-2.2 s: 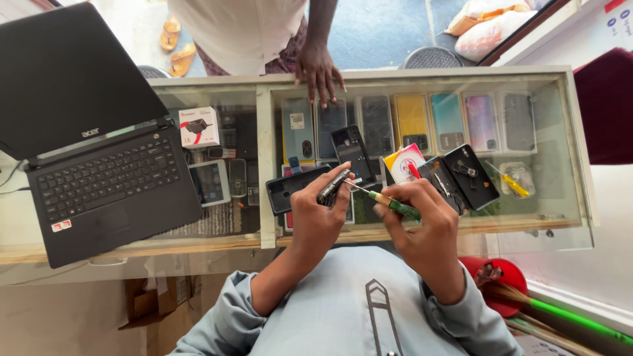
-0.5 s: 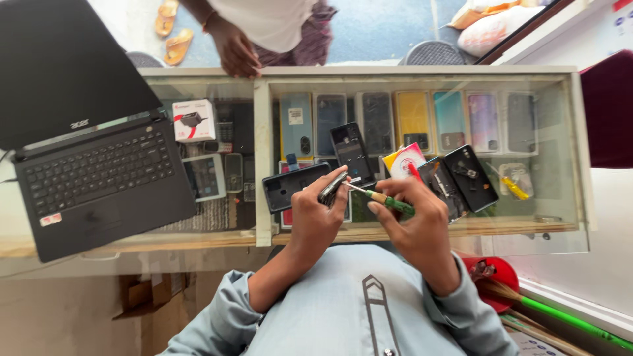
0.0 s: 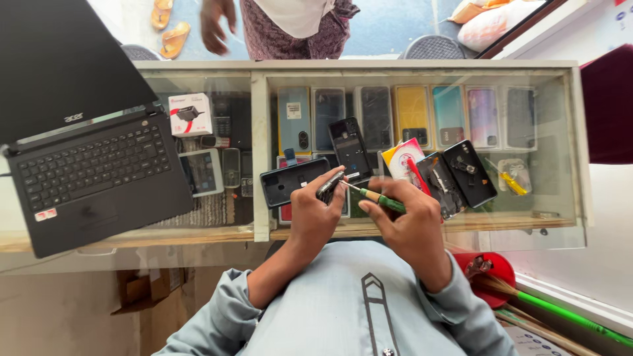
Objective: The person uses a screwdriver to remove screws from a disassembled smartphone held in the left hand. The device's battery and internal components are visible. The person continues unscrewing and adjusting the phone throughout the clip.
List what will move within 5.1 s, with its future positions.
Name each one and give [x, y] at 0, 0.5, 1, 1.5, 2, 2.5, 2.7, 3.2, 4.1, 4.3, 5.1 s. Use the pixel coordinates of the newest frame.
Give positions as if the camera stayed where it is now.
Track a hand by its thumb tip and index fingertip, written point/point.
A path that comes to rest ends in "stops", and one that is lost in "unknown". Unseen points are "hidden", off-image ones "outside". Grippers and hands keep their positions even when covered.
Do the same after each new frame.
opened smartphone with exposed battery: [329, 187] [316, 209] [324, 213] [332, 207] [346, 216] [346, 217] [348, 218] [350, 217] [352, 216] [351, 216] [341, 211]
green-handled screwdriver: [376, 197] [389, 163] [370, 153] [402, 160] [351, 197] [351, 201] [372, 185] [389, 178] [370, 188] [366, 187] [414, 168]
left hand: [343, 183]/[342, 166] [313, 173]/[325, 163] [300, 172]/[340, 168] [290, 160]/[346, 161] [306, 168]/[361, 170] [307, 167]/[357, 171] [330, 178]/[359, 180] [342, 195]/[349, 167] [339, 204]/[355, 163] [341, 200]/[355, 163] [347, 195]/[345, 159]
right hand: [368, 197]/[376, 185] [384, 166]/[384, 159] [363, 148]/[367, 145] [382, 160]/[380, 165] [354, 196]/[353, 190] [357, 195]/[354, 191] [361, 186]/[363, 184] [369, 185]/[372, 188] [361, 193]/[368, 190] [360, 194]/[370, 191] [425, 166]/[404, 156]

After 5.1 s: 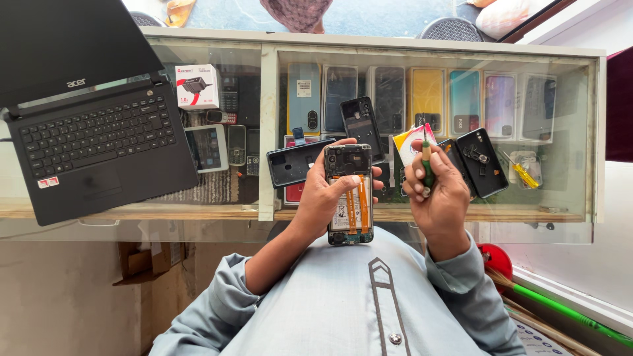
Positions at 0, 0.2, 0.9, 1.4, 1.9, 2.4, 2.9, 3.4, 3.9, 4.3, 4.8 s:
opened smartphone with exposed battery: [349, 195] [344, 193] [350, 195] [355, 197] [351, 196] [335, 185] [328, 185] [331, 187] [326, 188] [326, 194] [324, 189]
green-handled screwdriver: [426, 154] [428, 158] [419, 142] [421, 140] [425, 149] [463, 164] [400, 227] [400, 212] [438, 213] [411, 213] [436, 199]
left hand: [356, 179]/[355, 142] [349, 174]/[351, 142] [353, 173]/[371, 168] [354, 176]/[358, 175] [351, 178]/[374, 163] [333, 167]/[351, 157] [328, 166]/[346, 149] [330, 166]/[348, 151] [325, 169]/[342, 152] [325, 174]/[343, 157] [322, 169]/[341, 151]
right hand: [438, 153]/[417, 142] [440, 157]/[422, 147] [433, 135]/[415, 138] [430, 142]/[412, 143] [431, 149]/[424, 144] [462, 151]/[466, 151] [383, 224]/[400, 210] [386, 201]/[394, 202] [435, 195]/[422, 199] [392, 194]/[398, 199] [432, 187]/[421, 191]

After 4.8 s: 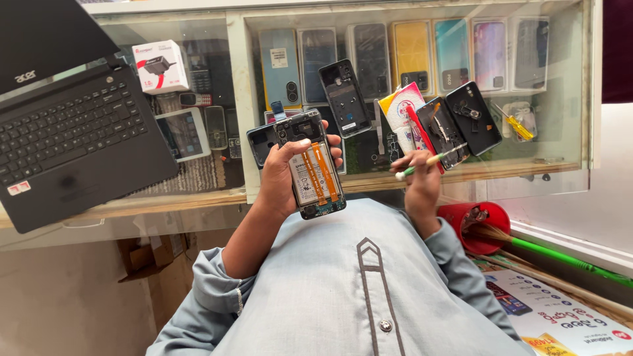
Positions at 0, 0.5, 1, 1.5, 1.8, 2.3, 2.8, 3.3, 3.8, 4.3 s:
opened smartphone with exposed battery: [311, 164] [321, 163] [322, 143] [324, 142] [324, 142] [324, 143] [322, 144] [322, 147] stops
green-handled screwdriver: [429, 162] [398, 145] [370, 165] [367, 165] [368, 165] [371, 162] [369, 162] stops
left hand: [307, 144]/[325, 123] [334, 148]/[339, 123] [340, 144]/[345, 136] [339, 142]/[343, 132] [338, 143]/[341, 126] [338, 145]/[336, 121] [335, 145]/[334, 123] [333, 150]/[332, 126] stops
right hand: [424, 150]/[413, 156] [411, 154]/[400, 143] [370, 173]/[373, 156] [370, 170]/[373, 153] [371, 169]/[374, 154] [371, 168]/[373, 154] [364, 162]/[376, 155] [368, 156]/[372, 156] [365, 156]/[367, 157] [361, 162]/[365, 161]

